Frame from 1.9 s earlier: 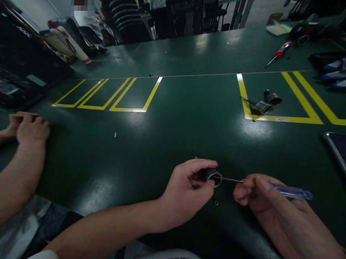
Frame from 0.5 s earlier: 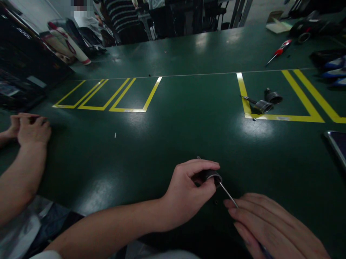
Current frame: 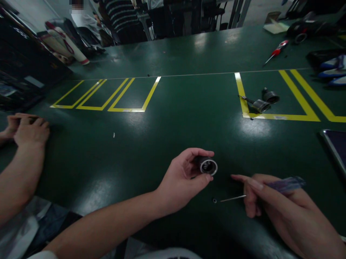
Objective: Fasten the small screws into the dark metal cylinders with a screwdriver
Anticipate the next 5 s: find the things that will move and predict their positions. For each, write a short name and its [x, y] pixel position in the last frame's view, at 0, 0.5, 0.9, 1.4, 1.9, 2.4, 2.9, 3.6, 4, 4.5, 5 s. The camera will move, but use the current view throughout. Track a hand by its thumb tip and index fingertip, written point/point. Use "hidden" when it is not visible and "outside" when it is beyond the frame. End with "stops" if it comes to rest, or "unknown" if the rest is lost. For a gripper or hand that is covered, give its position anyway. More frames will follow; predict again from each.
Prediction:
dark metal cylinder: [207, 166] [210, 164] [210, 167] [214, 178] [211, 181] [208, 173] [191, 109] [185, 105] [181, 101] stops
screwdriver with translucent blue handle: [265, 190] [266, 221] [269, 222] [266, 223] [260, 228] [268, 223] [242, 128] [209, 106] [205, 106] [205, 109] [207, 107]
small dark screw: [215, 201] [217, 203] [222, 183] hidden hidden hidden hidden hidden hidden hidden hidden
left hand: [215, 178]/[212, 157] [216, 174]/[209, 156] [215, 176]/[215, 158] [218, 184]/[223, 169] [211, 180]/[225, 172] [207, 170]/[218, 163] [195, 117]/[194, 106] [193, 107]/[189, 107] [192, 102]/[185, 104] [189, 102]/[185, 105] [192, 103]/[186, 106]
right hand: [251, 184]/[250, 208] [235, 210]/[240, 228] [264, 236]/[255, 239] [247, 217]/[233, 216] [244, 221]/[230, 222] [250, 220]/[235, 214] [234, 123]/[231, 127] [202, 103]/[201, 106] [200, 103]/[196, 107] [199, 105]/[195, 109] [203, 101]/[200, 106]

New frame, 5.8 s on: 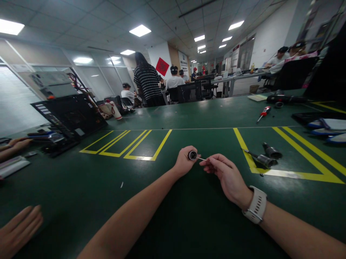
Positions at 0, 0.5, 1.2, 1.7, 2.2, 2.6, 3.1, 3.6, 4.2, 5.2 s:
screwdriver with translucent blue handle: [213, 163] [213, 162] [213, 161] [213, 162] [213, 162] [213, 162] [213, 162] [213, 161] [215, 162] [222, 165]
right hand: [210, 158]/[207, 161] [210, 158]/[208, 162] [210, 157]/[208, 160] [211, 157]/[208, 160] [210, 157]/[209, 161] [211, 157]/[209, 161] [210, 157]/[208, 161] [212, 156]/[211, 160] [215, 156]/[213, 160] [217, 157]/[216, 164]

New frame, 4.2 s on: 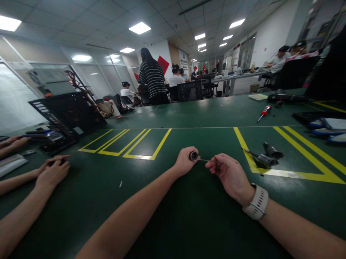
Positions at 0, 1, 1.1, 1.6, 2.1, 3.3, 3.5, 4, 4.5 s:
screwdriver with translucent blue handle: [216, 162] [222, 164] [223, 164] [221, 163] [213, 167] [214, 164] stops
right hand: [215, 155]/[214, 160] [218, 156]/[217, 163] [217, 157]/[216, 163] [218, 156]/[217, 162] [206, 164]/[204, 168] [208, 160]/[205, 165] [210, 158]/[208, 162] stops

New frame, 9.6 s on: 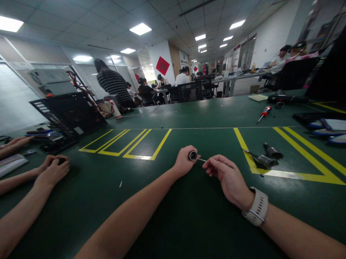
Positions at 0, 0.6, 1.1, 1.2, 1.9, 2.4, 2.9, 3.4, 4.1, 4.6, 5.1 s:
screwdriver with translucent blue handle: [215, 164] [215, 162] [216, 164] [216, 163] [216, 163] [216, 162] [216, 163] [215, 162] [217, 163] [221, 164] [224, 163]
right hand: [210, 159]/[208, 163] [211, 157]/[211, 162] [211, 159]/[210, 164] [212, 158]/[211, 163] [212, 159]/[211, 163] [213, 157]/[212, 161] [211, 158]/[210, 163] [212, 157]/[211, 160] [215, 158]/[216, 162] [213, 159]/[214, 164] [218, 158]/[219, 162]

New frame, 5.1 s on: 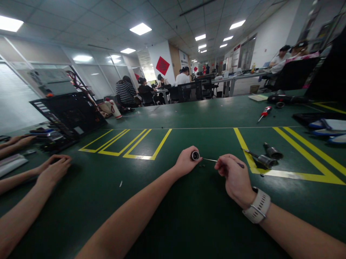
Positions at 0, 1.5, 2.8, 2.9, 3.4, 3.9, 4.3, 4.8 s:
screwdriver with translucent blue handle: [224, 163] [214, 167] [216, 162] stops
right hand: [219, 157]/[219, 162] [207, 162]/[205, 169] [212, 157]/[211, 161] [212, 157]/[211, 161] [210, 160]/[208, 165] [211, 158]/[209, 162] [211, 159]/[210, 164] [212, 157]/[212, 161]

